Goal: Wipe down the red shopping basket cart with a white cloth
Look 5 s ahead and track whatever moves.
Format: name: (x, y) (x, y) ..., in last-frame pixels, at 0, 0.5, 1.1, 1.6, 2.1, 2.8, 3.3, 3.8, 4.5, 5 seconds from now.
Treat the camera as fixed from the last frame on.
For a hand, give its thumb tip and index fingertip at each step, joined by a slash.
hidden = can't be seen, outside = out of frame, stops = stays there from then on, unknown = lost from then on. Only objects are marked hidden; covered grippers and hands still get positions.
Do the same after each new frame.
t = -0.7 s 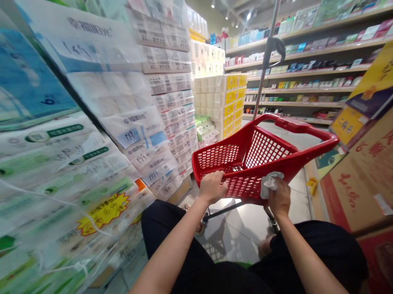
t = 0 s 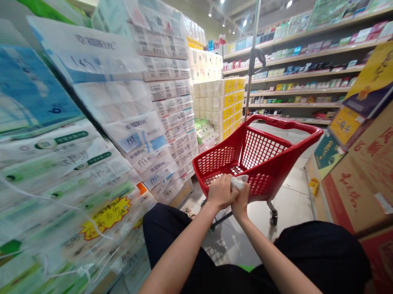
white cloth: (239, 182) (266, 180) (249, 182) (275, 183) (237, 188) (253, 183) (244, 185) (249, 168) (265, 160) (222, 183)
left hand: (236, 187)/(233, 179) (238, 189)/(235, 177) (236, 189)/(235, 177) (238, 189)/(236, 176) (237, 187)/(235, 175) (237, 188)/(236, 176) (237, 188)/(235, 176) (237, 188)/(236, 174) (222, 187)/(223, 181) (221, 191)/(221, 187)
right hand: (234, 189)/(237, 183) (267, 179)/(274, 174) (247, 186)/(249, 179) (277, 181)/(282, 179) (229, 195)/(230, 190) (254, 186)/(259, 180) (245, 187)/(247, 184) (250, 172)/(251, 166) (269, 164)/(268, 159) (228, 186)/(224, 182)

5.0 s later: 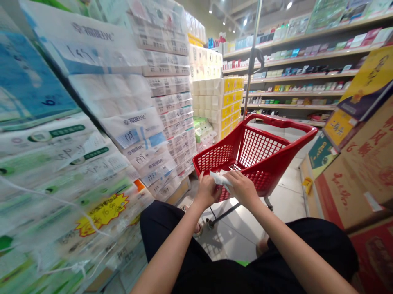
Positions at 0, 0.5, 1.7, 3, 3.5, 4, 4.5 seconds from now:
white cloth: (221, 180) (250, 164) (217, 176) (206, 171) (229, 164) (217, 172) (219, 171)
left hand: (220, 188)/(220, 184) (219, 187)/(220, 180) (213, 164)/(211, 154) (213, 174)/(211, 175) (242, 170)/(243, 163) (212, 173)/(216, 169) (216, 172)/(219, 169)
right hand: (227, 183)/(223, 179) (254, 167)/(252, 164) (239, 175)/(235, 170) (269, 160)/(268, 159) (257, 163)/(256, 163) (264, 167)/(257, 161) (289, 164)/(299, 162)

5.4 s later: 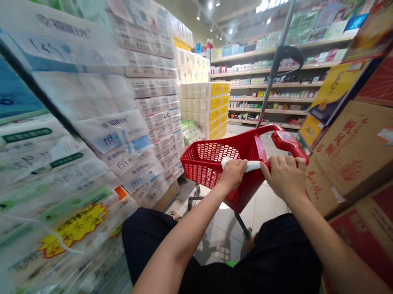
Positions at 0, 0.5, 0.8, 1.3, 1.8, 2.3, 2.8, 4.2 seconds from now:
red shopping basket cart: (238, 163) (237, 164) (236, 161) (225, 159) (218, 158) (219, 158) (219, 158) (219, 153)
white cloth: (241, 165) (239, 161) (244, 160) (211, 156) (203, 156) (213, 164) (206, 160) (230, 155)
left hand: (245, 167)/(249, 163) (255, 166)/(259, 161) (249, 160)/(249, 163) (210, 155)/(216, 159) (220, 164)/(224, 160) (211, 168)/(217, 160) (199, 154)/(207, 156) (222, 154)/(217, 136)
right hand: (263, 166)/(273, 165) (261, 164)/(270, 161) (252, 165)/(261, 161) (232, 172)/(241, 168) (220, 172)/(222, 162) (214, 174)/(219, 158) (211, 169)/(217, 156) (232, 162)/(224, 139)

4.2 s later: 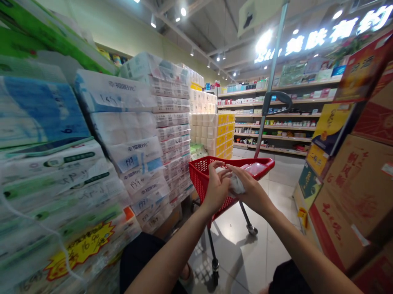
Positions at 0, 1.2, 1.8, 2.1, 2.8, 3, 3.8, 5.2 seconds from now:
white cloth: (235, 182) (264, 173) (242, 171) (262, 169) (262, 171) (263, 172) (240, 174) (239, 178)
left hand: (227, 181)/(223, 165) (237, 194)/(232, 175) (243, 193)/(235, 188) (243, 194)/(234, 189) (223, 190)/(216, 188) (215, 176)/(211, 186) (236, 186)/(226, 178) (239, 186)/(227, 179)
right hand: (236, 189)/(229, 167) (260, 166)/(259, 165) (242, 174)/(240, 174) (260, 165)/(259, 164) (257, 166)/(257, 167) (259, 167)/(258, 167) (238, 170)/(234, 168) (232, 170)/(234, 170)

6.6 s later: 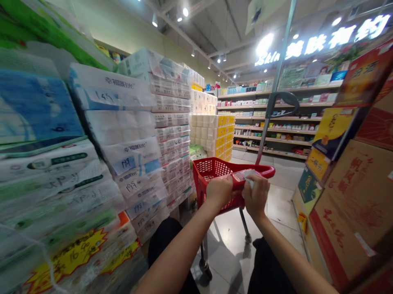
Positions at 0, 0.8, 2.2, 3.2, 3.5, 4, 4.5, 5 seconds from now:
red shopping basket cart: (223, 181) (225, 181) (223, 183) (224, 183) (224, 184) (224, 184) (225, 185) (232, 187)
white cloth: (250, 178) (259, 180) (262, 178) (262, 181) (246, 185) (261, 181) (265, 183) (270, 188)
left hand: (241, 190)/(229, 183) (244, 190)/(232, 183) (246, 191)/(233, 184) (248, 194)/(234, 185) (246, 191)/(235, 186) (248, 194)/(234, 186) (244, 196)/(231, 187) (236, 197)/(226, 187)
right hand: (248, 184)/(247, 178) (262, 172)/(263, 171) (255, 166)/(256, 167) (256, 170)/(258, 171) (238, 173)/(240, 173) (257, 170)/(258, 170) (265, 174)/(265, 173) (268, 178)/(269, 177)

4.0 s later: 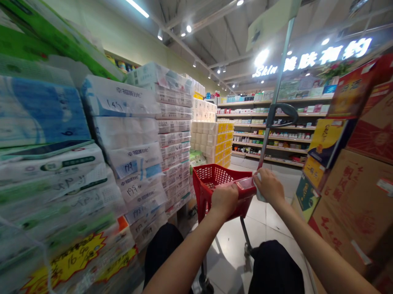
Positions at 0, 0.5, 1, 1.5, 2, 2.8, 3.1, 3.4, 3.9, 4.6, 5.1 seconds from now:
red shopping basket cart: (223, 189) (224, 190) (231, 192) (234, 194) (231, 192) (221, 191) (221, 191) (221, 191) (221, 192) stops
white cloth: (259, 187) (262, 188) (267, 193) (269, 194) (275, 194) (252, 197) (256, 198) (238, 197) (256, 196) (254, 196) (244, 200)
left hand: (246, 199)/(233, 191) (242, 201)/(229, 192) (235, 201)/(225, 192) (234, 195)/(223, 191) (224, 188)/(218, 182) (235, 196)/(234, 189) (237, 196)/(233, 189) (238, 195)/(236, 190) (241, 197)/(235, 192) (239, 196)/(233, 194) (236, 199)/(230, 194)
right hand: (254, 176)/(256, 176) (261, 180)/(262, 179) (265, 184)/(265, 182) (265, 184)/(265, 183) (268, 183)/(269, 182) (250, 185)/(249, 185) (253, 183)/(253, 185) (232, 187)/(233, 190) (252, 182)/(252, 183) (254, 184)/(253, 188) (246, 198)/(243, 194)

